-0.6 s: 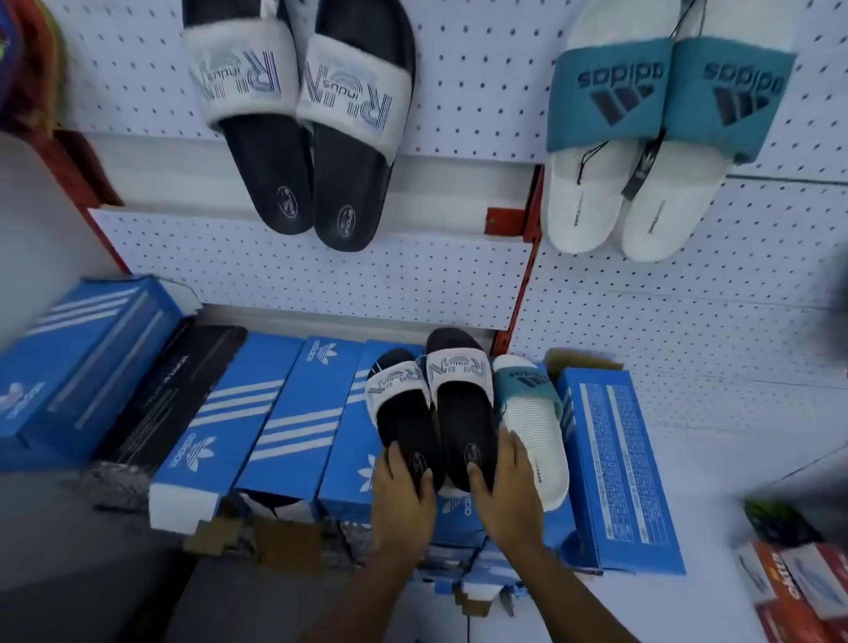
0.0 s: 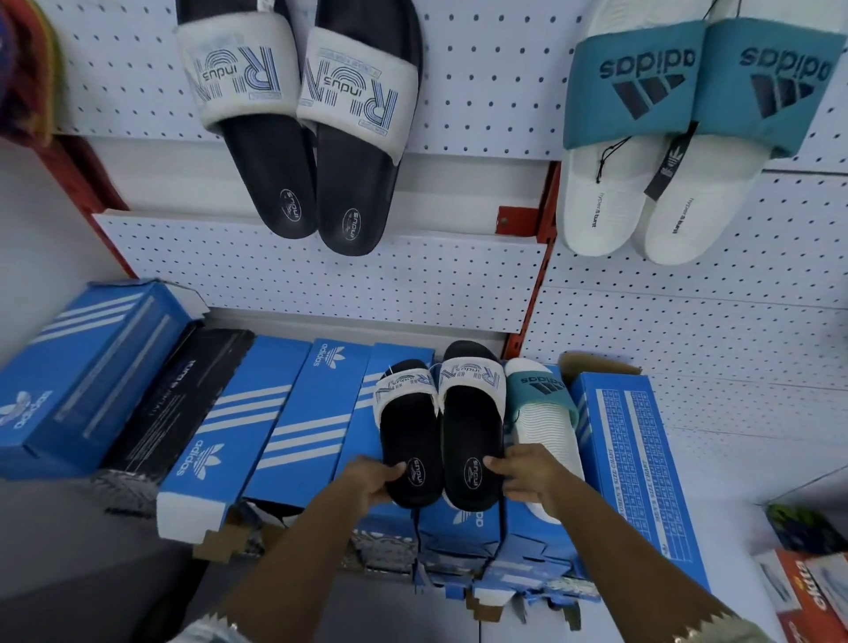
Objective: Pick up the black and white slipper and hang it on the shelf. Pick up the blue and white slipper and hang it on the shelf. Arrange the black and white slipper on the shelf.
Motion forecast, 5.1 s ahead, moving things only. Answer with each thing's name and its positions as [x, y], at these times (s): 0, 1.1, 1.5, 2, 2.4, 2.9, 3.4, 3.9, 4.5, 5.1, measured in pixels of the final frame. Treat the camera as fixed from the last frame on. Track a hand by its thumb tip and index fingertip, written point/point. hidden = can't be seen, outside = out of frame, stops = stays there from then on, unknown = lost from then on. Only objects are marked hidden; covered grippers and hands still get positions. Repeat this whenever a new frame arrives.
pair of black slippers with white straps: [441, 424] [224, 67] [257, 136] stops
pair of white slippers with teal straps: [535, 431] [535, 431] [535, 431] [535, 431] [535, 431] [533, 424] [549, 426] [754, 236] [767, 151] [753, 154]
left hand: [407, 470]/[397, 474] [183, 225]/[165, 200] [211, 260]/[192, 240] [361, 352]/[310, 307] [475, 469]/[454, 442] [474, 450]/[457, 471] [478, 479]/[469, 473] [557, 338]/[554, 312] [599, 265]/[580, 244] [651, 256]/[657, 173]
right hand: [483, 463]/[489, 460] [348, 193]/[355, 168] [349, 236]/[355, 216] [402, 351]/[427, 290] [514, 475]/[528, 432] [548, 478]/[562, 478] [566, 497]/[570, 477] [695, 369]/[710, 343] [757, 290]/[762, 259] [749, 238]/[841, 168]

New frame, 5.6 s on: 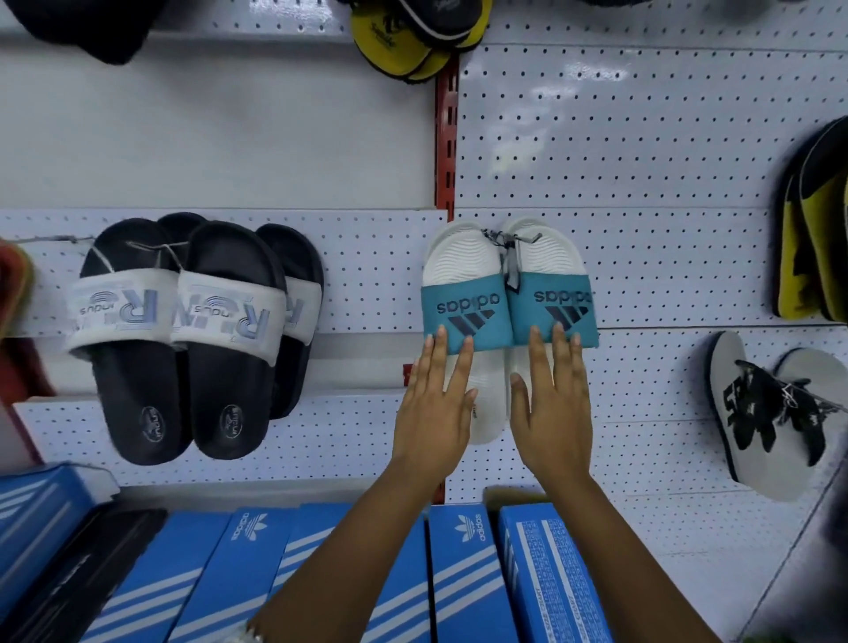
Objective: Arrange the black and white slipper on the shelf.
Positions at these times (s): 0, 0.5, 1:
pair of black slippers with white straps: [176, 339] [201, 338] [225, 323]
left hand: [472, 386]/[461, 337] [170, 373]/[139, 332] [177, 356]/[162, 312]
right hand: [520, 376]/[541, 330] [224, 390]/[228, 335] [222, 363]/[224, 312]

